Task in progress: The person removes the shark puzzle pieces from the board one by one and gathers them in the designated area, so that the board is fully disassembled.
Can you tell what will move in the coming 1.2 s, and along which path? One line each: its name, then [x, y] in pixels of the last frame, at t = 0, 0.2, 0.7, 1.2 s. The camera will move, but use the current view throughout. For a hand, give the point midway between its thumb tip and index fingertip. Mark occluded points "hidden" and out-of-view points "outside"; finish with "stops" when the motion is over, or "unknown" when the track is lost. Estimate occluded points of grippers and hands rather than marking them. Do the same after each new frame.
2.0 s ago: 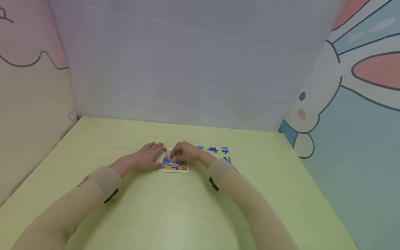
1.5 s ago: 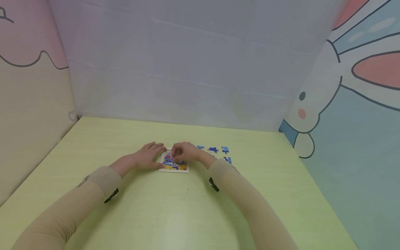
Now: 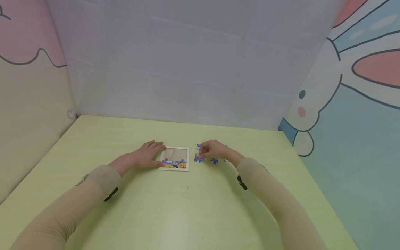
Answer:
right hand: [199, 156] [201, 156] [201, 157] [190, 158]

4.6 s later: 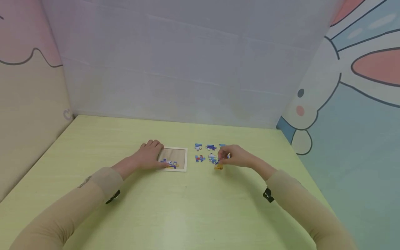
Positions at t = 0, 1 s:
orange and blue corner puzzle piece: [219, 165] [228, 169]
right hand: [218, 162] [227, 166]

